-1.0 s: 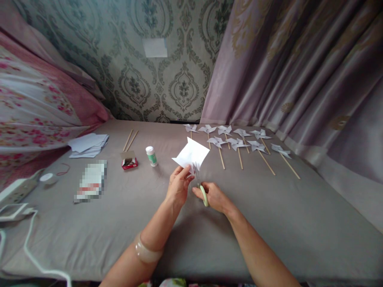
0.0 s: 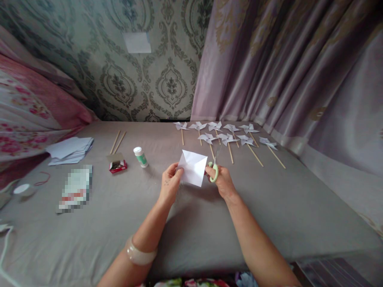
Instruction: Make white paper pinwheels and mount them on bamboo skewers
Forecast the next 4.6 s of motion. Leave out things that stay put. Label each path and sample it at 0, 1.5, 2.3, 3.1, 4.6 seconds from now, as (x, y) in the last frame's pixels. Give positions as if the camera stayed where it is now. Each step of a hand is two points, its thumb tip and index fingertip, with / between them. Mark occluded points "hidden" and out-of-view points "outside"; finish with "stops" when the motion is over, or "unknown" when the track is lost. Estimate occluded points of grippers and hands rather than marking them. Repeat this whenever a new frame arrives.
white paper square: (193, 168) (174, 150) (176, 151) (175, 151) (182, 153)
green-handled scissors: (214, 165) (191, 185) (191, 184) (191, 183) (194, 182)
left hand: (185, 169)/(185, 165) (181, 163)/(177, 167) (182, 164)/(179, 166) (182, 164)/(179, 165) (189, 168)/(186, 168)
right hand: (205, 167)/(207, 173) (181, 191)/(192, 196) (182, 190)/(192, 196) (183, 188)/(194, 196) (187, 185)/(194, 192)

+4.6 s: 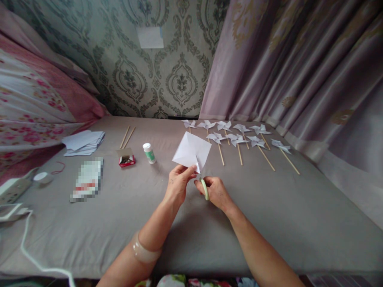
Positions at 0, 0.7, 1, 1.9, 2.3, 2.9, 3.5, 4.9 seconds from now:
white paper square: (192, 151) (192, 152) (192, 152) (191, 157) (199, 171) (197, 173) stops
green-handled scissors: (202, 181) (202, 181) (201, 181) (268, 196) (287, 202) (287, 203) (288, 203) hidden
green and white glue stick: (149, 153) (149, 153) (149, 153) (149, 153) (149, 153) (149, 153) (149, 153) (163, 155)
left hand: (198, 166)/(195, 167) (198, 166)/(194, 166) (194, 163)/(189, 169) (191, 164)/(189, 163) (196, 170)/(193, 167) (191, 170)/(187, 160) (172, 160)/(169, 158) (170, 155)/(167, 155)
right hand: (194, 183)/(202, 192) (194, 183)/(201, 192) (194, 183)/(201, 193) (257, 201)/(273, 213) (277, 207)/(298, 221) unknown

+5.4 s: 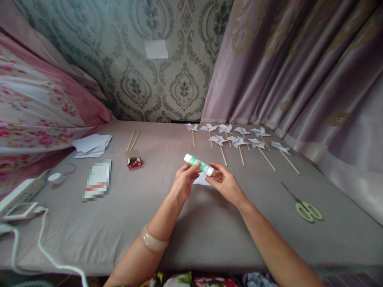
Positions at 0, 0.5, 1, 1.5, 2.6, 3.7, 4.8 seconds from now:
green and white glue stick: (199, 165) (215, 157) (215, 160) (205, 165) (206, 166) (202, 165) (202, 165)
left hand: (200, 164)/(198, 165) (200, 168)/(199, 168) (194, 177)/(198, 178) (201, 190)/(200, 188) (204, 192)/(200, 186) (207, 192)/(202, 179) (206, 192)/(203, 180)
right hand: (206, 178)/(208, 166) (216, 158)/(220, 158) (212, 159)/(216, 159) (201, 166)/(205, 165) (202, 167)/(205, 167) (199, 168)/(201, 167) (200, 169)/(201, 166)

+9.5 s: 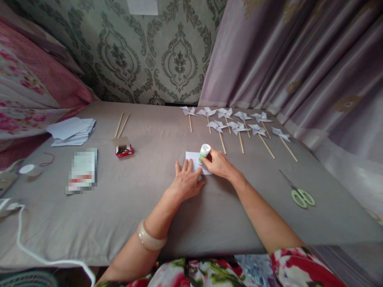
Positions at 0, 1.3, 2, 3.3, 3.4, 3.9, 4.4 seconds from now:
green and white glue stick: (203, 154) (208, 150) (207, 151) (199, 152) (200, 151) (205, 149) (213, 143)
left hand: (204, 182)/(200, 172) (204, 182)/(201, 172) (204, 182)/(202, 170) (203, 182)/(201, 170) (203, 182)/(201, 170) (203, 182)/(202, 170) (200, 158)/(197, 155)
right hand: (200, 160)/(201, 155) (205, 154)/(207, 152) (202, 154)/(205, 153) (196, 156)/(198, 154) (196, 156)/(197, 153) (202, 153)/(203, 151) (216, 141)/(217, 143)

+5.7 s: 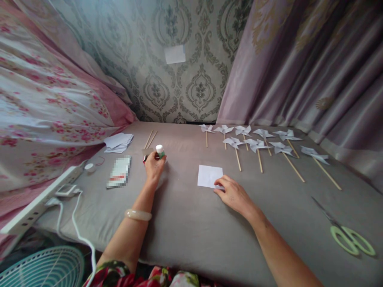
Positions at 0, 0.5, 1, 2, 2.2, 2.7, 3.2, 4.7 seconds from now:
left hand: (165, 156)/(161, 154) (164, 158)/(160, 157) (198, 178)/(196, 183) (201, 181)/(208, 182) (201, 182)/(208, 182) (203, 182)/(207, 182) (205, 182)/(208, 182) (207, 180)/(212, 178)
right hand: (216, 187)/(214, 186) (217, 186)/(214, 188) (224, 182)/(220, 184) (211, 186)/(212, 187) (213, 183)/(212, 185) (213, 182)/(211, 184) (213, 180)/(215, 177) (213, 180)/(217, 177)

